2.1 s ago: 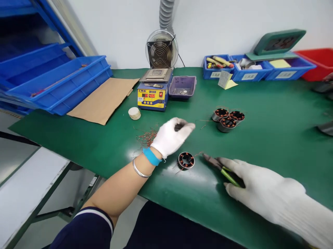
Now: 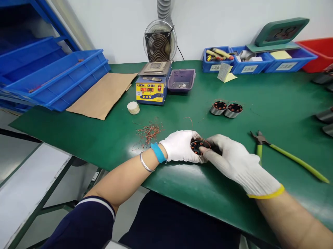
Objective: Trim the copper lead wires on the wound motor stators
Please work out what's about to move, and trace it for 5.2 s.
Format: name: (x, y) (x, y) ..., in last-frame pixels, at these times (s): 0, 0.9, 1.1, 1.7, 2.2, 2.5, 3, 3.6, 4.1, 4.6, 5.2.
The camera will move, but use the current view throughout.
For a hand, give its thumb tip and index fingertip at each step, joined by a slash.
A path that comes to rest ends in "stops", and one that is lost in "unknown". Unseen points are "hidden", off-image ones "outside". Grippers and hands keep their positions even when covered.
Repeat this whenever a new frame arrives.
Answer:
copper-wound motor stator: (198, 147) (201, 146) (199, 146) (195, 145) (195, 141) (197, 144) (192, 142) (195, 144) (196, 144) (200, 150) (196, 150)
left hand: (205, 161)/(201, 147) (206, 159)/(202, 144) (198, 157)/(202, 144) (220, 156)/(195, 134) (202, 148)/(196, 137) (205, 151)/(201, 140) (202, 149)/(199, 138) (205, 152)/(201, 142) (206, 151)/(199, 142) (203, 151)/(201, 143) (206, 144)/(202, 149)
right hand: (205, 146)/(207, 146) (207, 138)/(204, 140) (208, 138)/(206, 139) (203, 141)/(204, 143) (206, 140)/(205, 141) (207, 138)/(206, 138) (219, 140)/(221, 145) (228, 129)/(224, 144) (206, 140)/(209, 147) (207, 140)/(208, 147) (208, 148)/(210, 155)

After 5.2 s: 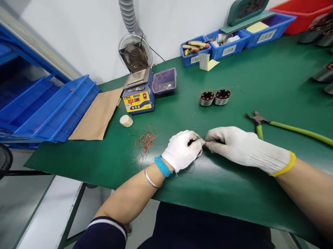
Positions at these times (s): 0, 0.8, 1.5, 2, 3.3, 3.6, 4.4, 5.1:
copper-wound motor stator: (196, 147) (192, 148) (190, 144) (194, 144) (203, 155) (201, 147) stops
left hand: (201, 140)/(199, 146) (192, 156)/(191, 145) (198, 155)/(188, 144) (201, 151)/(194, 137) (195, 135)/(179, 143) (214, 150)/(210, 145) (210, 157)/(201, 150) (190, 145)/(201, 143)
right hand: (205, 143)/(210, 150) (206, 143)/(188, 135) (199, 146)/(198, 141) (204, 143)/(207, 145) (206, 149)/(228, 160) (204, 145)/(219, 154) (209, 144)/(213, 147) (234, 121)/(246, 129)

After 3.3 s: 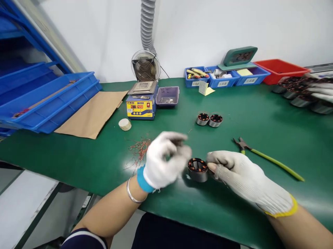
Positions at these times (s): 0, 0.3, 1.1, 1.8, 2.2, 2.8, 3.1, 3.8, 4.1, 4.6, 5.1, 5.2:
copper-wound motor stator: (198, 169) (197, 162) (195, 164) (194, 163) (189, 169) (189, 166) (189, 167) (187, 158) stops
left hand: (195, 150)/(178, 155) (210, 166)/(204, 161) (201, 171)/(194, 164) (186, 158)/(196, 158) (195, 180)/(185, 168) (200, 176)/(192, 161) (195, 153)/(189, 149) (197, 166)/(183, 155) (195, 166)/(183, 153) (196, 166)/(182, 153) (194, 167)/(183, 156) (197, 168)/(185, 155)
right hand: (201, 163)/(218, 176) (199, 160)/(211, 170) (201, 159)/(204, 163) (227, 143)/(234, 152) (202, 169)/(203, 172) (203, 148)/(201, 134) (201, 159)/(196, 157) (206, 157)/(209, 154) (196, 167)/(195, 166) (196, 159)/(196, 160) stops

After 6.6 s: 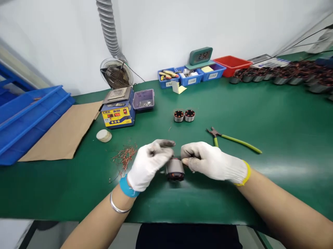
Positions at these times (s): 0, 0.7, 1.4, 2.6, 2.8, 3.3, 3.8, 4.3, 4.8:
copper-wound motor stator: (175, 169) (170, 164) (174, 163) (170, 159) (170, 160) (170, 155) (176, 156) (174, 152) (174, 158)
left hand: (175, 150)/(165, 157) (179, 172)/(169, 149) (178, 176)/(171, 136) (173, 167)/(167, 133) (172, 167)/(170, 136) (178, 169)/(171, 136) (184, 179)/(177, 172) (179, 156)/(177, 148) (183, 164)/(180, 154)
right hand: (183, 162)/(188, 165) (184, 149)/(186, 143) (174, 146)/(170, 143) (183, 165)/(183, 163) (183, 157)/(182, 149) (179, 155)/(183, 159) (180, 156)/(186, 158) (181, 152)/(187, 156) (182, 154)/(184, 156)

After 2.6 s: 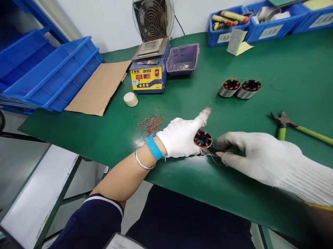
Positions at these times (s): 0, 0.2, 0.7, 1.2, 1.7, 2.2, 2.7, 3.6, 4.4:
copper-wound motor stator: (203, 140) (203, 140) (206, 135) (224, 139) (217, 133) (212, 140) (208, 133) (209, 135) (208, 138)
left hand: (206, 150)/(208, 108) (204, 148)/(210, 113) (216, 154)/(213, 114) (239, 170)/(222, 158) (231, 140)/(222, 128) (226, 150)/(220, 137) (217, 144)/(213, 121) (221, 143)/(206, 126) (220, 148)/(204, 131)
right hand: (219, 151)/(216, 147) (222, 141)/(219, 132) (221, 138)/(221, 143) (229, 140)/(233, 145) (229, 135)/(234, 141) (228, 137)/(226, 141) (239, 131)/(234, 109) (218, 129)/(225, 142) (230, 140)/(227, 138)

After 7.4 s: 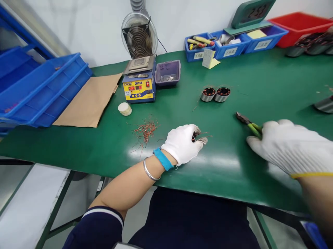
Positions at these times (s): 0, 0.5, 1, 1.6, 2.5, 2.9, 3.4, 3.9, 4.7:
green-handled cutting pliers: (258, 131) (241, 166) (231, 161) (229, 158) (236, 166) (232, 159) (228, 149) (237, 148) (237, 148)
copper-wound motor stator: (195, 136) (194, 138) (195, 138) (196, 138) (193, 138) (193, 141) (191, 147) (188, 148) outside
left hand: (206, 139)/(198, 134) (204, 139)/(198, 133) (203, 140)/(199, 134) (202, 140)/(200, 136) (201, 143)/(194, 141) (199, 137)/(199, 141) (200, 129)/(198, 130) (197, 110)/(185, 113) (198, 122)/(190, 119)
right hand: (249, 130)/(260, 132) (237, 163)/(219, 141) (220, 158)/(207, 139) (215, 159)/(201, 141) (229, 163)/(206, 147) (225, 158)/(202, 146) (220, 155)/(209, 143) (189, 156)/(187, 153) outside

